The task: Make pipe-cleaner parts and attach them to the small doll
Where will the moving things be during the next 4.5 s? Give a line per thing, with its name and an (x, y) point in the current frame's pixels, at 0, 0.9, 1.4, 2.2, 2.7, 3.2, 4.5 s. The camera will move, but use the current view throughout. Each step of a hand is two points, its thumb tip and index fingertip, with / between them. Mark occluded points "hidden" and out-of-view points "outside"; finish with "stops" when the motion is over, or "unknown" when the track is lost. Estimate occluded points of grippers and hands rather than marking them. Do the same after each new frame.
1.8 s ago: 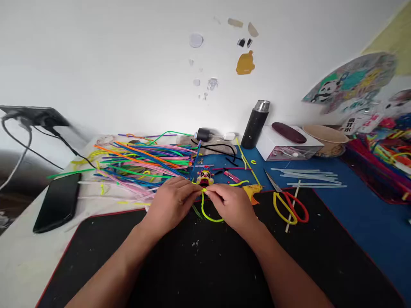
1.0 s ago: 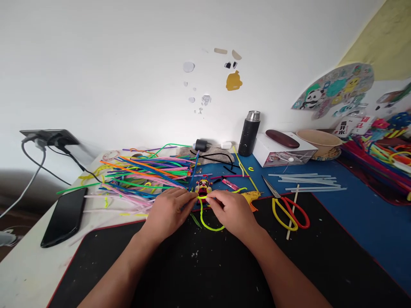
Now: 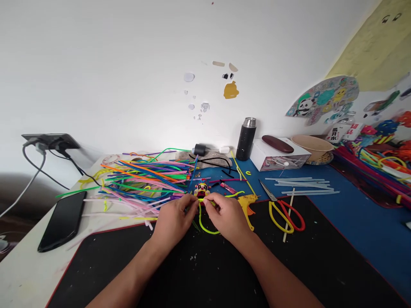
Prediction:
right hand: (206, 200)/(202, 204) (206, 201)/(202, 203) (208, 198)/(203, 203) (203, 198)/(199, 203) (201, 198)/(196, 207) (203, 198)/(199, 209) (202, 202)/(204, 212)

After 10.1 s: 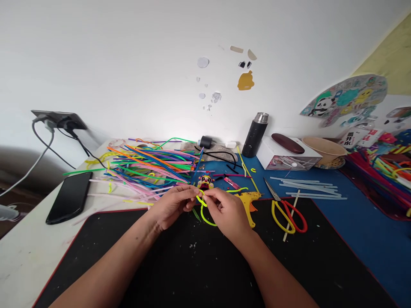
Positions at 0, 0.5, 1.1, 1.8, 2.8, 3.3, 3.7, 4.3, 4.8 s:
left hand: (202, 192)/(198, 196) (197, 184)/(194, 189) (202, 189)/(201, 195) (204, 191)/(202, 196) (201, 186)/(200, 193) (202, 188)/(200, 194) (202, 188)/(201, 193) (204, 190)/(203, 196) (204, 190)/(202, 197)
right hand: (206, 196)/(202, 198) (210, 191)/(209, 191) (206, 195)/(205, 198) (209, 194)/(207, 198) (209, 193)/(207, 194) (210, 194)/(208, 197) (209, 194)/(207, 197) (205, 196)/(204, 187) (207, 195)/(205, 191)

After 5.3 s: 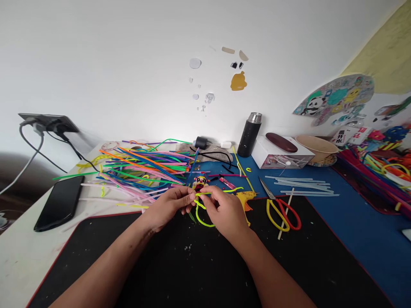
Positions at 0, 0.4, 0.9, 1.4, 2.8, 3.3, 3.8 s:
left hand: (200, 195)/(195, 202) (201, 197)/(197, 203) (201, 200)/(197, 203) (204, 202)/(199, 205) (200, 197)/(195, 199) (199, 197)/(194, 202) (194, 193)/(191, 198)
right hand: (203, 195)/(201, 193) (203, 196)/(201, 200) (202, 197)/(201, 200) (203, 198)/(202, 202) (199, 200)/(196, 206) (198, 203)/(196, 209) (203, 195)/(199, 193)

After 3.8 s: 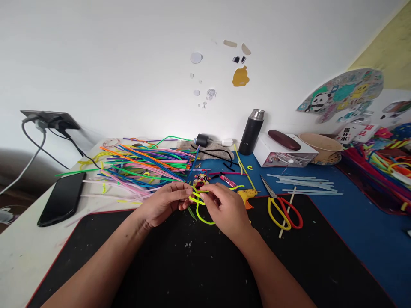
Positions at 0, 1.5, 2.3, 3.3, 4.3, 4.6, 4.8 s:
left hand: (194, 191)/(191, 196) (198, 196)/(192, 199) (199, 195)/(196, 198) (200, 194)/(195, 198) (201, 199)/(194, 204) stops
right hand: (204, 193)/(200, 191) (202, 197)/(198, 199) stops

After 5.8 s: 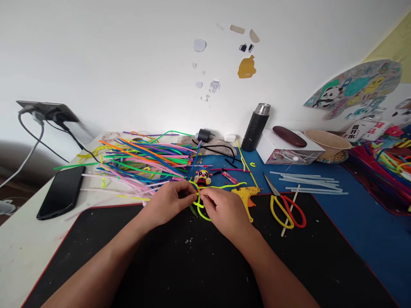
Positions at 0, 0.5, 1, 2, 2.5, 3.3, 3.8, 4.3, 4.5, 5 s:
left hand: (198, 197)/(195, 201) (199, 197)/(193, 201) (199, 197)/(194, 201) (201, 195)/(196, 200) (201, 194)/(195, 196) (201, 190)/(194, 195) (197, 192)/(197, 192) stops

